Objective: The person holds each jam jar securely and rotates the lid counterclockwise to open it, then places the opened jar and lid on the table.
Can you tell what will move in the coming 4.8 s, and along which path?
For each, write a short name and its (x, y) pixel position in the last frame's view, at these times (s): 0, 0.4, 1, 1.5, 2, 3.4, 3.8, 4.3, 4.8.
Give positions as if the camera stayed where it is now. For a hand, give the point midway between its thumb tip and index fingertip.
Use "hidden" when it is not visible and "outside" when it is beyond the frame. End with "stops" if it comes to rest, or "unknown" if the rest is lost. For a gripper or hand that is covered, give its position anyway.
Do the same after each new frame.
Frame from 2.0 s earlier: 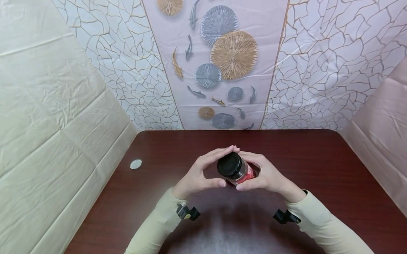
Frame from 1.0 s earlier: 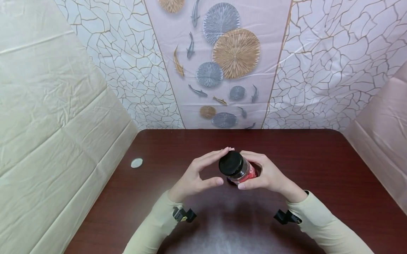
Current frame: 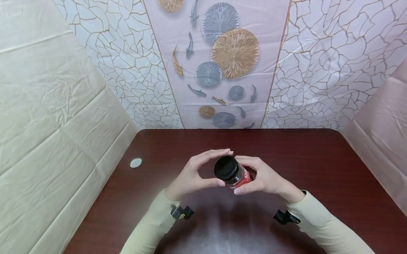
glass jam jar with red label: (238, 176) (236, 177) (234, 177) (237, 174) (237, 175) (238, 179) (234, 181) (231, 181) (231, 181)
black jar lid with white inside: (226, 169) (224, 170) (222, 170) (225, 167) (225, 168) (225, 172) (222, 174) (219, 174) (217, 175)
left hand: (231, 167) (234, 169) (240, 170) (232, 166) (229, 167) (226, 172) (229, 174) (235, 172) (237, 173)
right hand: (233, 180) (232, 181) (229, 178) (232, 177) (233, 178) (233, 184) (229, 185) (227, 184) (225, 184)

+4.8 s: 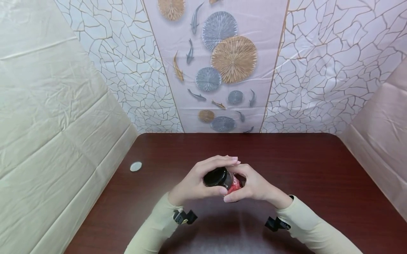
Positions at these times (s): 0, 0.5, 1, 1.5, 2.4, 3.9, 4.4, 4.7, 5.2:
left hand: (236, 175) (227, 176) (227, 176) (227, 173) (233, 175) (228, 180) (231, 177) (231, 175) (234, 173)

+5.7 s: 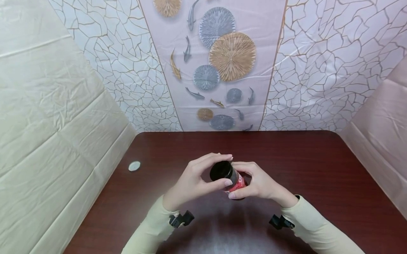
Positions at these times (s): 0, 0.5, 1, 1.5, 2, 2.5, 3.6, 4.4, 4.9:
glass jam jar with red label: (234, 180) (232, 179) (231, 180) (233, 182) (232, 184) (232, 186) (232, 186) (235, 187) (235, 188)
black jar lid with white inside: (221, 172) (218, 172) (218, 172) (219, 176) (218, 181) (217, 182) (217, 180) (220, 183) (220, 185)
left hand: (234, 169) (235, 168) (236, 167) (236, 179) (227, 184) (223, 186) (226, 182) (228, 186) (227, 188)

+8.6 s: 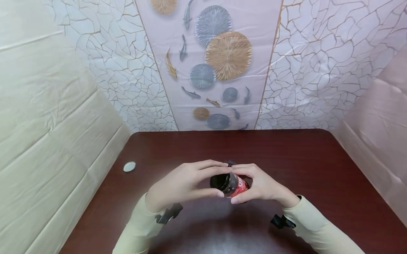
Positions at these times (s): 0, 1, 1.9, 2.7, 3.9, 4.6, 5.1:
glass jam jar with red label: (234, 185) (232, 186) (233, 186) (234, 181) (236, 177) (239, 175) (240, 175)
black jar lid with white inside: (220, 182) (218, 182) (217, 183) (202, 162) (177, 144) (171, 137) (163, 137)
left hand: (231, 184) (225, 183) (228, 186) (211, 163) (182, 144) (174, 139) (169, 136)
right hand: (231, 187) (228, 189) (230, 187) (234, 185) (237, 181) (238, 180) (240, 179)

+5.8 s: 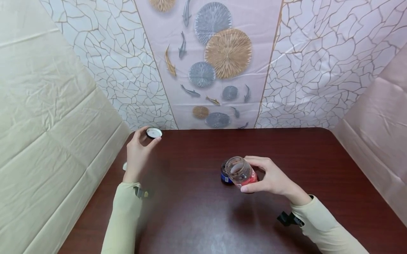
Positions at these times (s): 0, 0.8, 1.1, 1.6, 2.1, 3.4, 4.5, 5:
glass jam jar with red label: (242, 173) (243, 171) (244, 170) (246, 170) (246, 169) (249, 167) (250, 166) (252, 165)
black jar lid with white inside: (154, 133) (152, 136) (152, 138) (150, 141) (149, 144) (150, 151) stops
left hand: (159, 132) (155, 133) (156, 135) (154, 137) (154, 140) (157, 148) stops
right hand: (241, 177) (242, 175) (243, 174) (245, 173) (245, 172) (248, 169) (250, 168) (251, 167)

